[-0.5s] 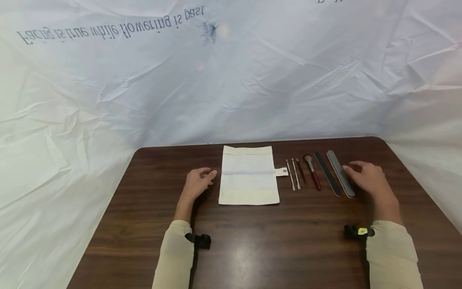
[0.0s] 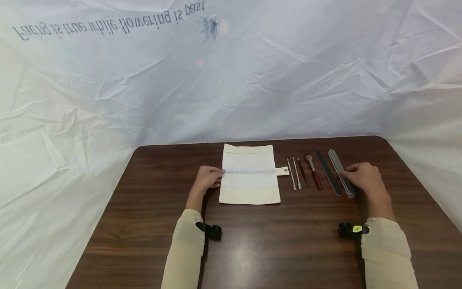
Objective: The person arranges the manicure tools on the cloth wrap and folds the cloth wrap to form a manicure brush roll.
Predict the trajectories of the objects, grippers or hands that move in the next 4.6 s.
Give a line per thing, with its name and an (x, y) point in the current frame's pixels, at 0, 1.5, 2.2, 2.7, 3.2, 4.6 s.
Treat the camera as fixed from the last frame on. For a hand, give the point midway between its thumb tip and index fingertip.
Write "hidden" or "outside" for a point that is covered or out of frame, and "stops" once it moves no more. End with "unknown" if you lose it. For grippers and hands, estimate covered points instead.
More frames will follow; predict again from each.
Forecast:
grey nail file: (341, 173) (320, 158) (256, 149) (243, 145) (242, 148) (235, 157)
right hand: (350, 174) (323, 155) (258, 146) (245, 144) (244, 146) (236, 156)

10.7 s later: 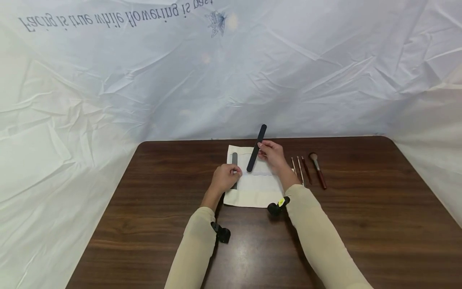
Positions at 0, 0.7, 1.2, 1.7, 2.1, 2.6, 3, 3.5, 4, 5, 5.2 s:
black nail file: (256, 149) (253, 152) (246, 166) (246, 167) (245, 166) (246, 168) (246, 171) stops
left hand: (243, 174) (242, 174) (242, 173) (242, 173) (242, 173) (242, 173) (242, 173) (242, 173) (242, 173) (254, 174) (253, 175)
right hand: (261, 144) (257, 147) (249, 162) (248, 159) (247, 152) (249, 154) (250, 163) (250, 165) (258, 161) (324, 158) (322, 162)

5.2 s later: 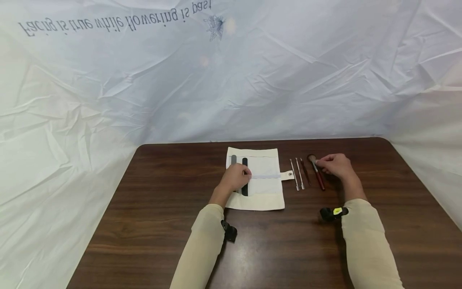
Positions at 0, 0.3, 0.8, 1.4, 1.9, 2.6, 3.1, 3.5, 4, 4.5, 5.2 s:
large red-handled brush: (317, 173) (317, 172) (320, 172) (312, 162) (299, 152) (264, 158) (260, 158) (260, 159) (256, 170) (255, 173) (254, 175)
right hand: (321, 163) (318, 165) (319, 165) (314, 153) (303, 143) (270, 148) (267, 150) (265, 151) (258, 162) (256, 167) (266, 160)

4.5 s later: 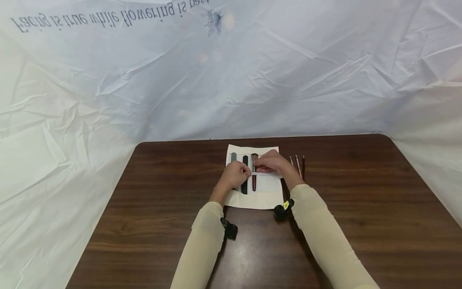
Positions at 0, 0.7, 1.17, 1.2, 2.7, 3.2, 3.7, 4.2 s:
thin red brush: (304, 169) (304, 169) (304, 169) (304, 169) (292, 151) (263, 158) (262, 167) (262, 174)
left hand: (251, 175) (251, 174) (261, 171) (262, 171) (261, 176) stops
right hand: (256, 165) (265, 157) (308, 151) (309, 151) (291, 140) (265, 146) (263, 156) (263, 166)

